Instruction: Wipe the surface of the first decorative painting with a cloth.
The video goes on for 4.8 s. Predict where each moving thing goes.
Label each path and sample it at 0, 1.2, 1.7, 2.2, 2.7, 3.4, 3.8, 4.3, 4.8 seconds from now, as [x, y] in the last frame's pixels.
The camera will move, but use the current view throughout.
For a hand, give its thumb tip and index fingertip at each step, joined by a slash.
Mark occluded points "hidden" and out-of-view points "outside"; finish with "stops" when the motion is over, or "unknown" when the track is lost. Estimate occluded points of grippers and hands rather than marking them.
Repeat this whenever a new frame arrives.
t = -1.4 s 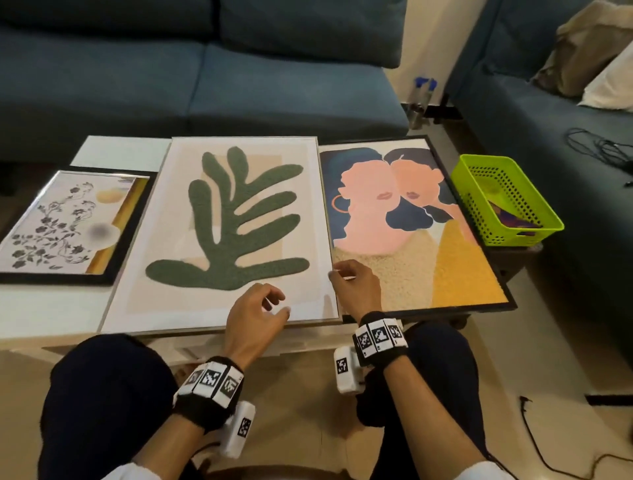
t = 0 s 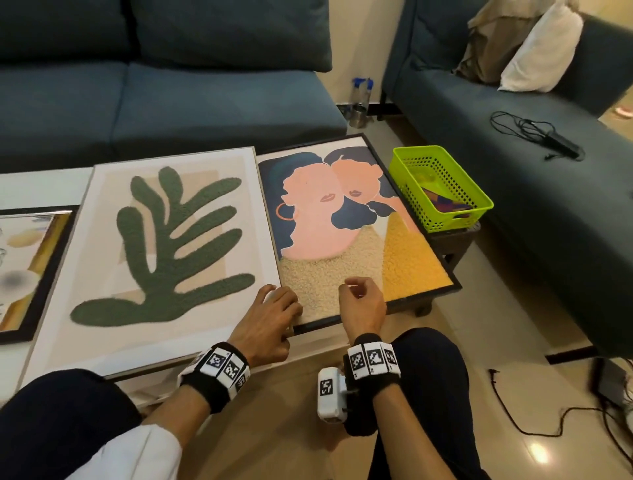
small black-framed floral painting: [16, 269] [16, 269] outside [24, 280] outside [144, 222] [242, 228] [301, 223] [315, 242]
left hand: [281, 348]/[293, 322] [16, 313]/[27, 326] outside outside outside [60, 268]/[65, 253] [191, 255]/[196, 241] [282, 238]/[287, 228] [300, 245]/[303, 243]
right hand: [345, 285]/[348, 281] [158, 289]/[154, 285] [45, 238]/[49, 236] [42, 220]/[59, 210] [35, 202]/[43, 205] [212, 177]/[219, 175] [329, 196]/[332, 194] [432, 199]/[428, 196] [448, 201]/[450, 192]

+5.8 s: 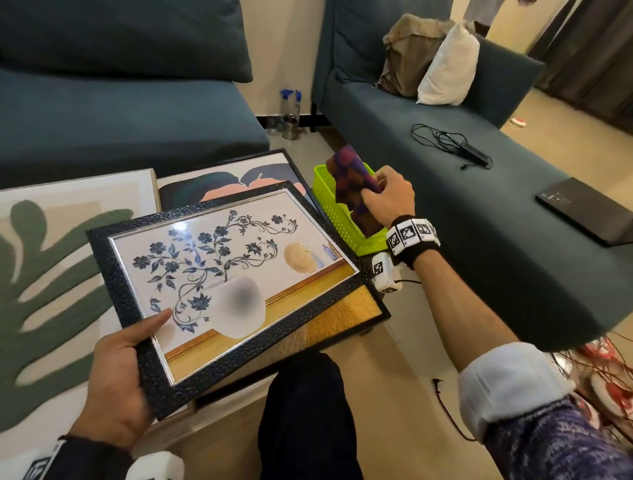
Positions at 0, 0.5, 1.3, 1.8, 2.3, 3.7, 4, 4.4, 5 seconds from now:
small black-framed floral painting: [232, 279] [130, 335] [150, 473] outside outside outside outside outside [203, 467]
purple and orange checkered cloth: [355, 188] [295, 225] [248, 422] [246, 413] [237, 446] outside outside outside outside
left hand: [179, 312]/[187, 301] [29, 401]/[64, 376] outside outside outside outside/[105, 477] outside outside outside
right hand: [366, 194]/[371, 189] [312, 228]/[303, 225] [266, 438]/[270, 379] [241, 474]/[264, 390] [284, 467]/[239, 431] outside outside outside outside

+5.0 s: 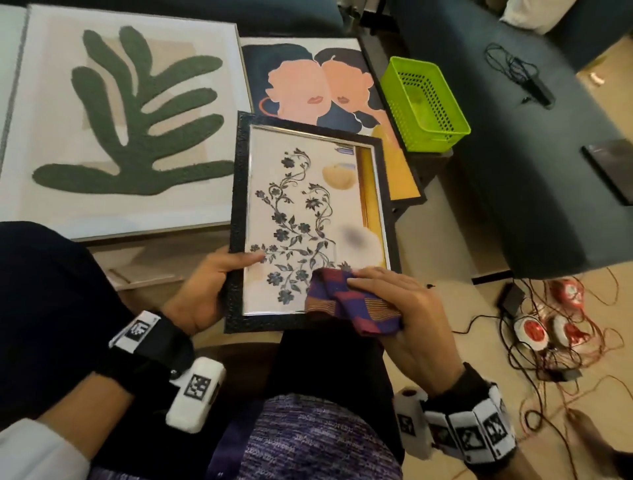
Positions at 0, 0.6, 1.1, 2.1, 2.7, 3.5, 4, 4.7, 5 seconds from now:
small black-framed floral painting: [313, 220] [309, 223] [307, 228] [310, 232] [310, 237] [300, 234] [309, 238] [314, 247] [314, 248]
purple and orange checkered cloth: [351, 302] [342, 309] [331, 319] [370, 291] [342, 331] [361, 309] [355, 306] [356, 301] [352, 307]
left hand: [263, 259]/[280, 247] [272, 252]/[286, 246] [272, 273]/[286, 259] [274, 276]/[280, 255] [266, 240]/[278, 229] [270, 247]/[282, 235] [278, 238]/[296, 226] [283, 254]/[298, 242] [286, 255]/[302, 242]
right hand: [354, 313]/[350, 281] [332, 319]/[337, 299] [325, 330]/[326, 299] [376, 310]/[366, 273] [342, 343]/[330, 307] [363, 322]/[356, 298] [366, 320]/[351, 280] [371, 319]/[351, 279] [368, 324]/[346, 284]

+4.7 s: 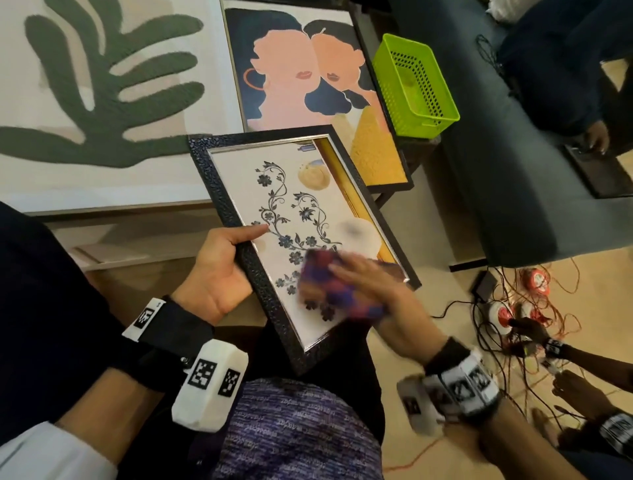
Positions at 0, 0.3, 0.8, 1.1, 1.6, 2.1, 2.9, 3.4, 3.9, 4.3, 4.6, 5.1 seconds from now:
small black-framed floral painting: [301, 228] [301, 228] [304, 234] [306, 236] [306, 235] [309, 238] [312, 240] stops
purple and orange checkered cloth: [342, 284] [338, 290] [328, 284] [343, 259] [337, 268] [320, 283] [344, 228] [309, 275] [342, 224] [335, 225] [339, 212] [303, 259]
left hand: [268, 234]/[284, 222] [271, 235]/[289, 222] [272, 233]/[287, 223] [275, 235]/[291, 223] [277, 236]/[291, 221] [278, 233]/[297, 223] [282, 232]/[295, 221] [277, 231]/[295, 225] [270, 209]/[287, 205] [264, 202]/[281, 195] [264, 206]/[279, 199] [262, 206]/[282, 203]
right hand: [356, 303]/[338, 262] [353, 308]/[333, 267] [344, 303]/[315, 262] [360, 288]/[333, 241] [359, 285]/[330, 245] [346, 305]/[307, 261] [365, 258]/[338, 212] [340, 298]/[297, 254] [364, 256]/[336, 211] [362, 255]/[328, 210] [365, 242]/[332, 198] [333, 278]/[289, 240]

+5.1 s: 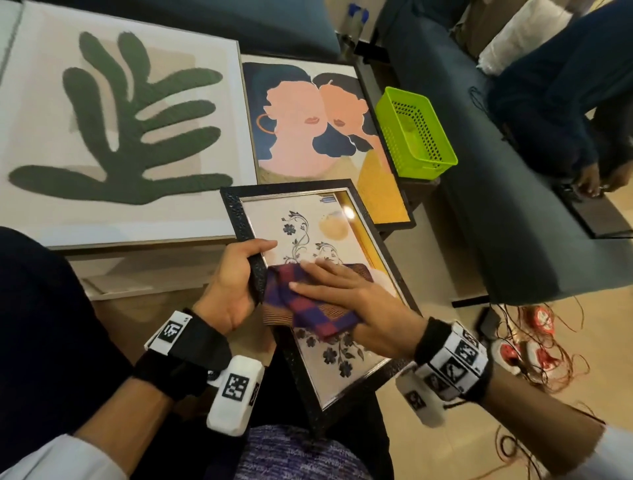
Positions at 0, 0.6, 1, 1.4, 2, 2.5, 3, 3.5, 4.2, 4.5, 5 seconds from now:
small black-framed floral painting: [320, 284] [324, 286] [324, 288] [324, 290] [330, 291] [337, 296] stops
purple and orange checkered cloth: [312, 299] [328, 252] [320, 273] [316, 282] [318, 263] [331, 237] [305, 279] [324, 241] [319, 238] [327, 231] [328, 230]
left hand: [273, 246]/[292, 242] [278, 245]/[293, 244] [276, 239]/[296, 244] [264, 222]/[279, 219] [265, 233]/[283, 230] [271, 230]/[286, 229] [271, 234]/[290, 236] [269, 216]/[286, 220] [268, 216]/[293, 215] [269, 216]/[288, 214] [269, 215]/[288, 213]
right hand: [340, 319]/[299, 281] [355, 280]/[319, 237] [347, 299]/[310, 254] [343, 309]/[305, 263] [348, 286]/[310, 246] [361, 269]/[326, 223] [339, 303]/[293, 262] [355, 281]/[319, 227] [338, 256]/[315, 220] [349, 253]/[324, 214] [350, 253]/[326, 209]

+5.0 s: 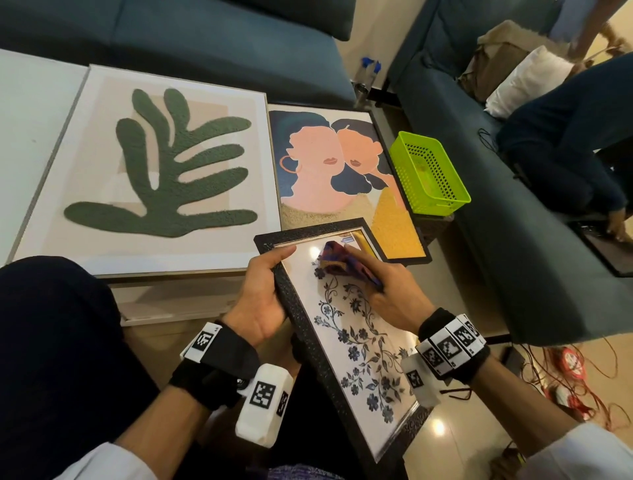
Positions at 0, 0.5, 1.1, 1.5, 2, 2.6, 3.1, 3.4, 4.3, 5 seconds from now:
purple and orange checkered cloth: [348, 265] [340, 278] [350, 251] [353, 246] [324, 269] [310, 280] [339, 257] [349, 245] [310, 285] [338, 337]
left hand: [294, 250]/[311, 248] [292, 250]/[312, 249] [291, 246]/[314, 247] [286, 245]/[304, 244] [279, 242]/[307, 247] [267, 234]/[303, 246] [264, 234]/[297, 241] [265, 234]/[298, 242] stops
right hand: [369, 288]/[347, 246] [365, 302]/[328, 265] [370, 275]/[344, 235] [377, 271]/[349, 233] [348, 285]/[311, 252] [331, 297]/[291, 260] [359, 282]/[326, 241] [371, 269]/[343, 230] [334, 307]/[290, 266] [354, 365]/[310, 321]

